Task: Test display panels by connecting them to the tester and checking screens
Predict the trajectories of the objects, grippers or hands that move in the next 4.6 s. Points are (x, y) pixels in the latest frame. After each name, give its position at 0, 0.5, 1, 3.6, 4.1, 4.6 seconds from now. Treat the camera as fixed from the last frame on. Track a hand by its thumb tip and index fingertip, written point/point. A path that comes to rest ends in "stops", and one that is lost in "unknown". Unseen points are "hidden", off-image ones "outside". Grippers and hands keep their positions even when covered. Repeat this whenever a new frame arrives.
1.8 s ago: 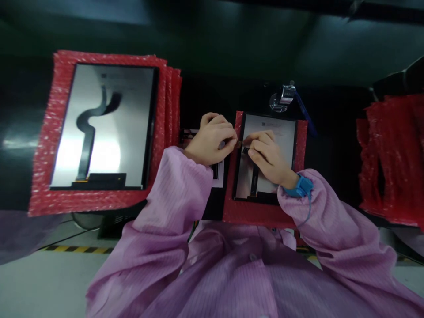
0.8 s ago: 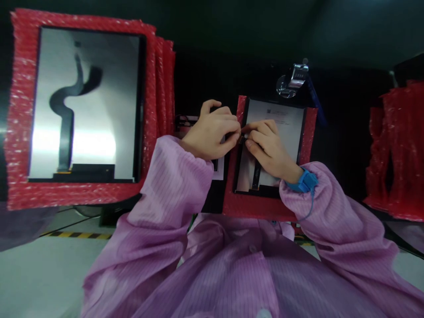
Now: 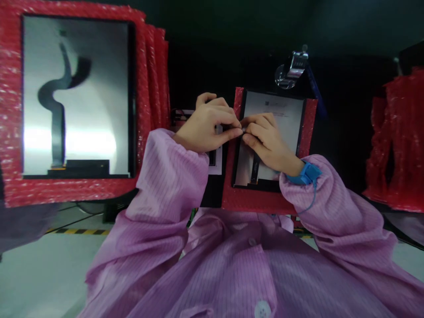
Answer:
display panel with flex cable: (270, 141) (271, 144) (272, 150) hidden hidden (234, 129)
left hand: (240, 131)/(235, 135) (244, 126)/(235, 126) (210, 161)/(212, 145) unknown
right hand: (242, 137)/(244, 142) (241, 139)/(238, 139) (279, 118)/(262, 117) (210, 195)/(257, 89) (230, 179)/(220, 151) unknown

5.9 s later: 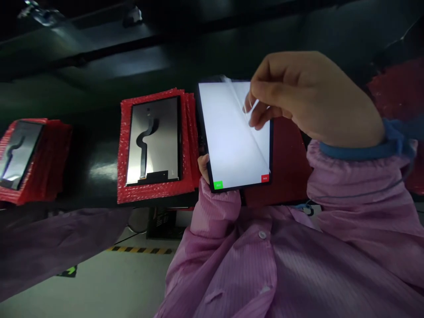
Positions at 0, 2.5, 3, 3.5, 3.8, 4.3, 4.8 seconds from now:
display panel with flex cable: (237, 134) (236, 130) (251, 140) (268, 151) (276, 151) (277, 150) (284, 154)
left hand: (207, 148)/(224, 143) (194, 150)/(224, 133) unknown
right hand: (251, 84)/(252, 100) (253, 88)/(245, 55) unknown

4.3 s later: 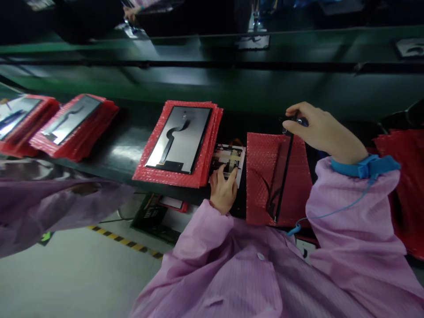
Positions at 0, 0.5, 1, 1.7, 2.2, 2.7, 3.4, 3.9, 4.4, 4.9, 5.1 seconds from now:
display panel with flex cable: (281, 172) (286, 178) (290, 170) (276, 174) stops
left hand: (233, 179)/(236, 168) (245, 191)/(248, 175) (248, 188)/(254, 175) (251, 150)/(257, 140) (248, 152)/(249, 153) (244, 159)/(244, 163) (245, 160)/(244, 164) (244, 159)/(245, 163) (242, 151)/(242, 156) (258, 198)/(267, 180) (256, 197)/(266, 182)
right hand: (283, 123)/(283, 114) (293, 127)/(300, 106) (317, 139)/(329, 115) (250, 160)/(261, 163) (248, 160)/(250, 161) (249, 164)/(247, 168) (248, 164)/(247, 168) (248, 164)/(247, 168) (253, 159)/(251, 168) (306, 144)/(299, 139) (305, 142)/(299, 137)

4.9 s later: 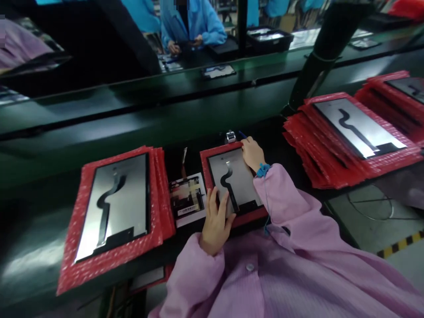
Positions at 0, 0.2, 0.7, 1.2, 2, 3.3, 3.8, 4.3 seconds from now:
display panel with flex cable: (235, 181) (234, 182) (235, 180) (201, 201) (104, 209) stops
red bubble-wrap sleeve: (235, 185) (233, 185) (234, 181) (203, 207) (106, 215) stops
left hand: (230, 211)/(229, 192) (230, 211)/(229, 193) (232, 211)/(204, 194) (162, 235)/(168, 221) (43, 288)/(44, 273) (67, 272)/(85, 232) (69, 272)/(83, 238) unknown
right hand: (246, 147)/(240, 145) (244, 145)/(240, 143) (249, 135)/(246, 135) (231, 147)/(229, 141) (215, 172)/(214, 169) (227, 143)/(228, 130) (227, 144)/(232, 126) (323, 168)/(343, 158)

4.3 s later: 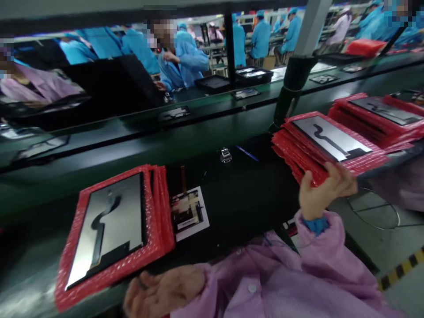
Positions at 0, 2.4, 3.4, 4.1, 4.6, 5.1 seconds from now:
display panel with flex cable: (330, 137) (237, 202) (229, 194) stops
red bubble-wrap sleeve: (330, 141) (237, 215) (229, 199) stops
blue pen: (248, 153) (248, 153) (248, 153) (245, 151) (253, 223) (306, 184)

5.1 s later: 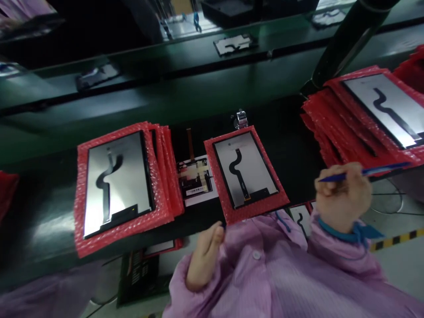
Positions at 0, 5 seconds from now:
blue pen: (363, 172) (280, 111)
left hand: (224, 225)/(226, 242) (203, 151)/(192, 141)
right hand: (332, 171)/(303, 182) (277, 120)/(275, 120)

